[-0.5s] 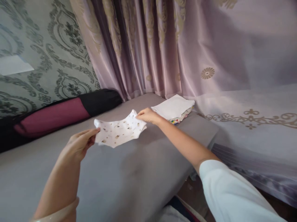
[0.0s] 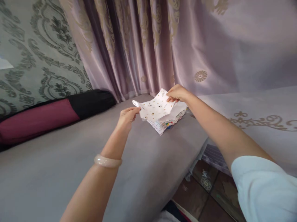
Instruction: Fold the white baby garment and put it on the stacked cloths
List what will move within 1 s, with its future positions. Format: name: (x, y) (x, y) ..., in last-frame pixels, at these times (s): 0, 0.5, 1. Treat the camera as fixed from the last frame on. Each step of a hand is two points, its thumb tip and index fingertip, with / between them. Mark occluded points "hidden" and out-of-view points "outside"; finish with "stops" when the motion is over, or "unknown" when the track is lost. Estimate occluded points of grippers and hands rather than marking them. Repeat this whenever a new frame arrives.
white patterned baby garment: (155, 109) (169, 104) (167, 108)
left hand: (141, 108)/(140, 110) (158, 108)/(157, 110) (158, 112)/(157, 115)

